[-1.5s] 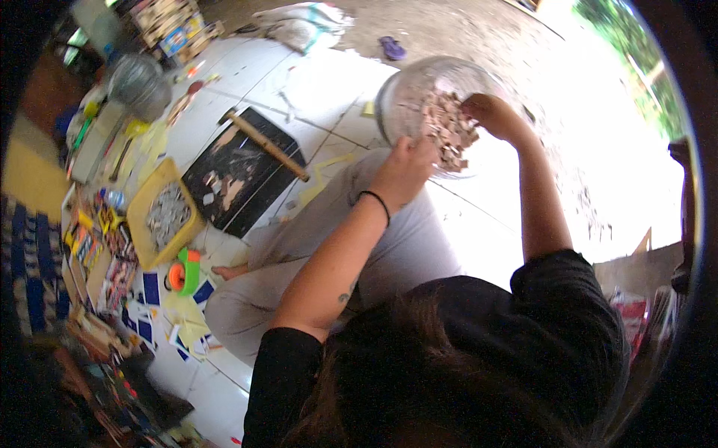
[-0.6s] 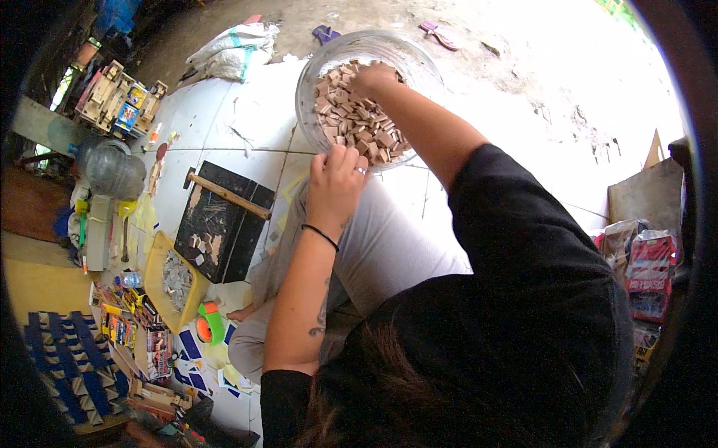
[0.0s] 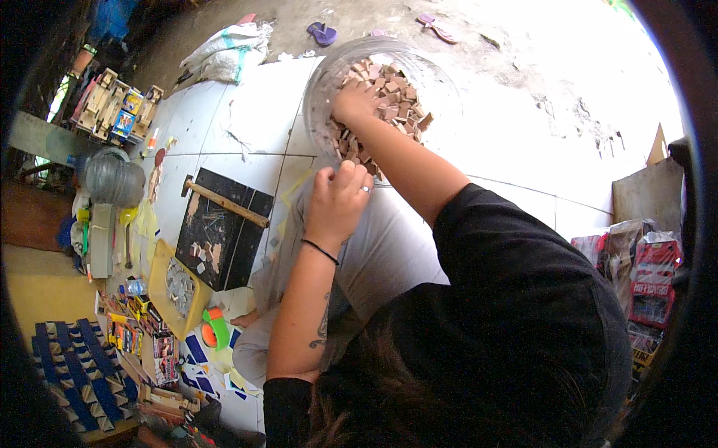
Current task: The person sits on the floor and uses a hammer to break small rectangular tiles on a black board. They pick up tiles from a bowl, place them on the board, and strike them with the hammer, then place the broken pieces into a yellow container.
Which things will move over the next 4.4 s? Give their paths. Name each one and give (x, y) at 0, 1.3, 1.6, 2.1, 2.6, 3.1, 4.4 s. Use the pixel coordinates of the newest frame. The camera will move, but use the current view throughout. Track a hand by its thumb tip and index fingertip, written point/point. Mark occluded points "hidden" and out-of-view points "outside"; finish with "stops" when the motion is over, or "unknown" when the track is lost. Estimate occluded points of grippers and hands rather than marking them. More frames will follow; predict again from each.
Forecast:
clear plastic tub of brown tiles: (381, 109) (385, 111) (385, 112) (391, 115) (393, 119) (390, 116) (378, 111)
right hand: (329, 88)/(355, 83) (370, 80)/(395, 73) (370, 83)/(385, 78) (352, 84)/(354, 82) (395, 78)/(400, 78) (357, 81)/(359, 79) (380, 83)/(388, 77)

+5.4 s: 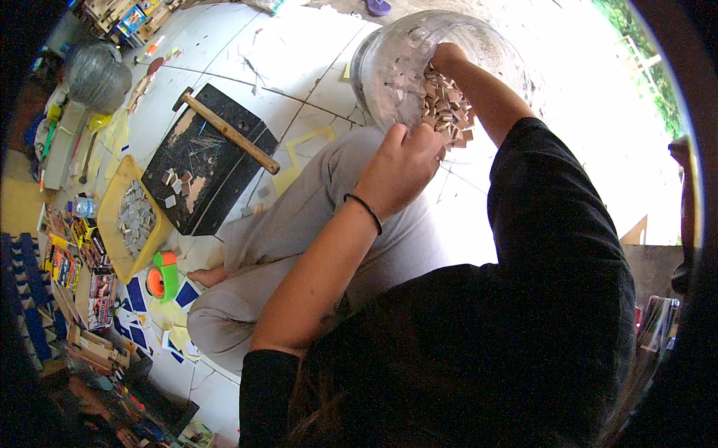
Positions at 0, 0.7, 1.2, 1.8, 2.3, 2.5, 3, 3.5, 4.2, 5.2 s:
clear plastic tub of brown tiles: (438, 83) (431, 82) (430, 81) (438, 90) (429, 88) (437, 86) (426, 75) (422, 73) (444, 90) (438, 79)
handful of small grey-faced tiles: hidden hidden hidden hidden (474, 86) (348, 72) (186, 157) (182, 167) (182, 177) (182, 177)
left hand: (431, 159)/(430, 157) (431, 158)/(430, 147) (433, 156)/(431, 147) (429, 159)/(431, 150) (440, 155)/(445, 146) (450, 146)/(450, 128) (449, 142)/(452, 119) (448, 139)/(452, 117) (431, 156)/(434, 149) (419, 158)/(414, 148)
right hand: (435, 64)/(438, 62) (431, 60)/(429, 53) (441, 67)/(441, 65) (437, 70)/(438, 65) (465, 58)/(441, 72) (335, 45)/(313, 77) (173, 155)/(177, 158) (150, 159)/(170, 150) (447, 83)/(436, 81) (355, 91)/(362, 61)

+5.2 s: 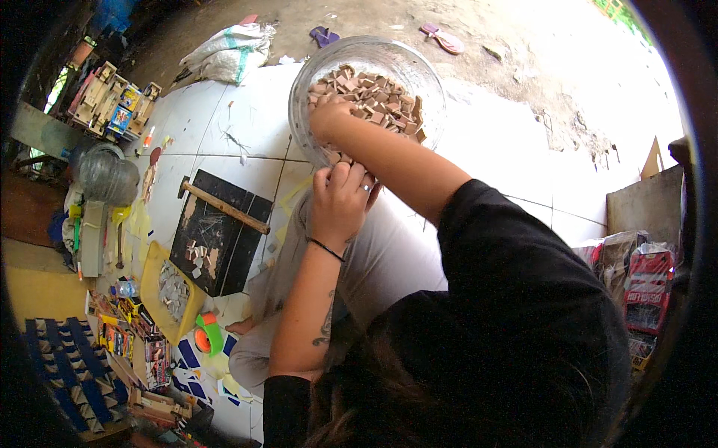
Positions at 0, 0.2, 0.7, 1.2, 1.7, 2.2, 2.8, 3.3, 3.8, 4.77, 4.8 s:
clear plastic tub of brown tiles: (368, 108) (375, 112) (385, 118) (379, 113) (383, 119) (366, 107) (380, 114) stops
left hand: (376, 185)/(368, 178) (379, 188)/(371, 181) (373, 197)/(374, 192) (371, 193)/(373, 189) (374, 200)/(376, 195) (375, 183)/(370, 176) (377, 194)/(371, 186) stops
right hand: (317, 139)/(315, 108) (333, 140)/(330, 123) (361, 88)/(382, 83) (354, 94)/(377, 87) (358, 91)/(375, 92) (326, 136)/(335, 128) (403, 101)/(390, 99) (402, 139)/(402, 131) (419, 122)/(418, 115) (382, 92)/(378, 104) (383, 82)/(376, 96)

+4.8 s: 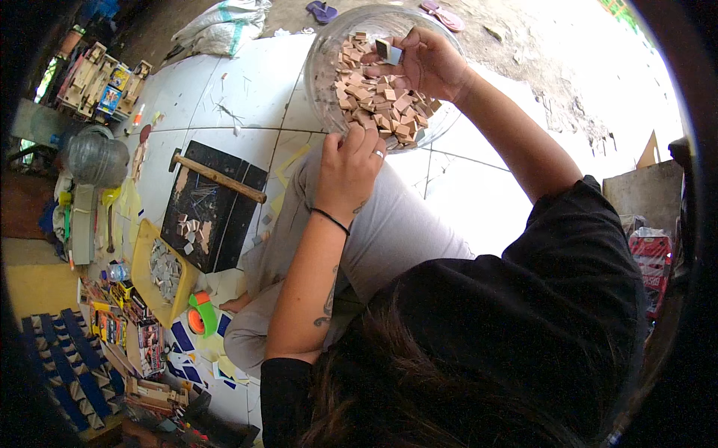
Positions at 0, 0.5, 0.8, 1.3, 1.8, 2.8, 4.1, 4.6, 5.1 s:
clear plastic tub of brown tiles: (386, 80) (387, 80) (385, 78) (384, 78) (386, 78) (384, 80) (373, 82) (364, 65) (377, 77)
handful of small grey-faced tiles: (389, 53) hidden hidden hidden hidden hidden (165, 222) (184, 216) (188, 220)
left hand: (380, 158)/(374, 149) (376, 154)/(376, 148) (381, 156)/(375, 147) (381, 155)/(375, 146) (380, 156)/(374, 146) (382, 155)/(374, 147) (406, 138)/(404, 130) (414, 136)/(414, 125) (409, 132)/(409, 119)
right hand: (391, 44)/(383, 58) (422, 111)/(418, 102) (402, 81)/(399, 82) (424, 129)/(430, 113) (397, 85)/(397, 86) (388, 135)/(400, 126) (159, 211)/(168, 211) (176, 218)/(182, 214) (127, 213)/(134, 210)

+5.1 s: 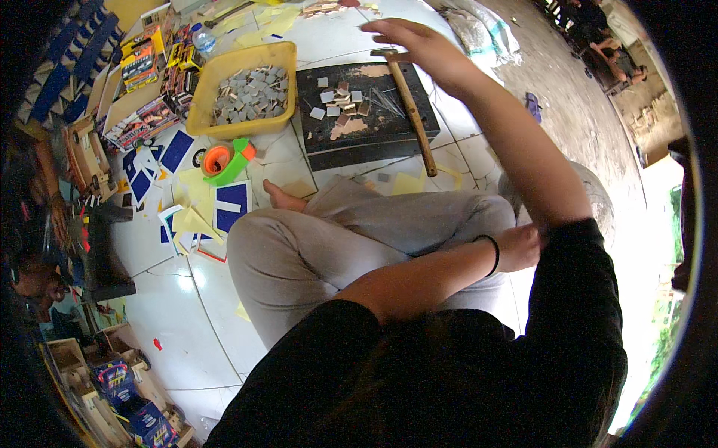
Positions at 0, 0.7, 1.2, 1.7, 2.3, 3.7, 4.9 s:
clear plastic tub of brown tiles: (561, 213) (565, 219) (561, 231) (563, 221) stops
left hand: (538, 257)/(544, 250) (522, 247)/(523, 245) (511, 254)/(514, 252) (515, 254)/(517, 252) (511, 256)/(513, 256) (518, 249)/(520, 247) (516, 250)/(521, 244)
right hand: (381, 30)/(365, 34) (539, 179)/(541, 189) (541, 199)/(542, 196) (522, 174)/(527, 174) (540, 180)/(548, 189) (517, 173)/(523, 160) (507, 247)/(507, 212)

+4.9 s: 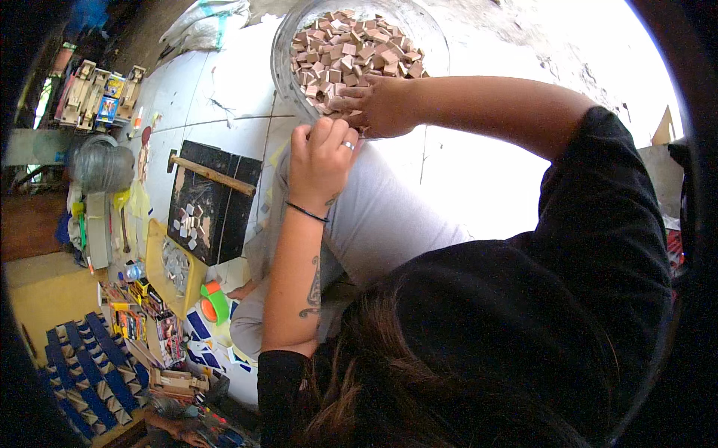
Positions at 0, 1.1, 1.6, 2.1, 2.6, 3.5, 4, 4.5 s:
right hand: (369, 136)/(334, 115) (351, 78)/(338, 64) (333, 91)/(319, 78) (340, 57)/(328, 47) (335, 61)/(335, 53) (311, 27)/(312, 37) (323, 57)/(330, 46) (310, 62)/(322, 56)

